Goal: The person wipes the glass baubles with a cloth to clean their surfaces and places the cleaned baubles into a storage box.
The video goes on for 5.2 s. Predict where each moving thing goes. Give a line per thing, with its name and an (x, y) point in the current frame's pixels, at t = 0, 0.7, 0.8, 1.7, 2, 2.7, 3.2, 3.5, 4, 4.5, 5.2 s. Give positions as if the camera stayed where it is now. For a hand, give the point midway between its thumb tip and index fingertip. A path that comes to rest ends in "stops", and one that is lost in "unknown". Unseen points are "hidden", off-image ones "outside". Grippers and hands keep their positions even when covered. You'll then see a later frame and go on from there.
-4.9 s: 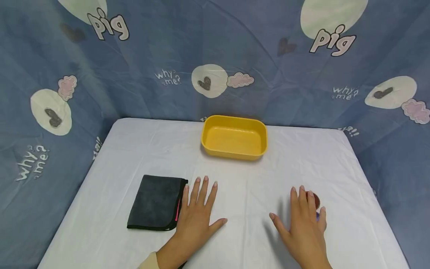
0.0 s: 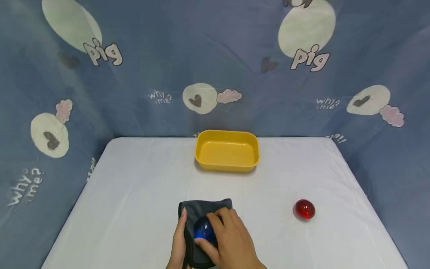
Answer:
blue glass bauble: (205, 230) (195, 227) (196, 227) (196, 228) (199, 229) (199, 229) (198, 229) (200, 227) (198, 227) (201, 227) (195, 225)

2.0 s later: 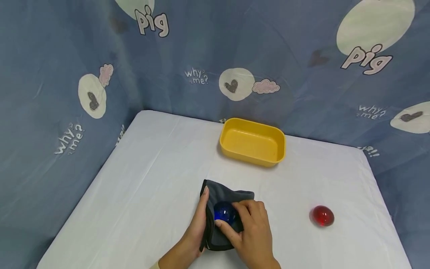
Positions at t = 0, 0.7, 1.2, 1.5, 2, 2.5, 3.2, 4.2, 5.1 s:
blue glass bauble: (224, 214) (224, 214) (224, 214) (225, 213) (224, 212) (226, 213) (221, 209) (218, 207) (221, 210)

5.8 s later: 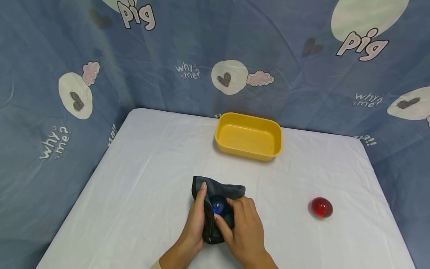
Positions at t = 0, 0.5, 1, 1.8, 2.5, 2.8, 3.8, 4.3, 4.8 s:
left hand: (207, 186) (207, 186) (207, 184) (211, 184) (212, 185) (212, 185) (213, 187) (214, 186) (217, 188)

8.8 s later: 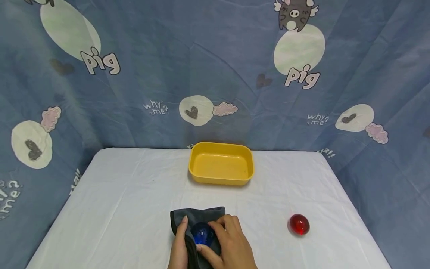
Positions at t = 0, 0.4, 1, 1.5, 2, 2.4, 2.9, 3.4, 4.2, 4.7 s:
left hand: (190, 218) (192, 216) (191, 214) (193, 213) (197, 215) (196, 214) (198, 215) (197, 217) (197, 217) (191, 215)

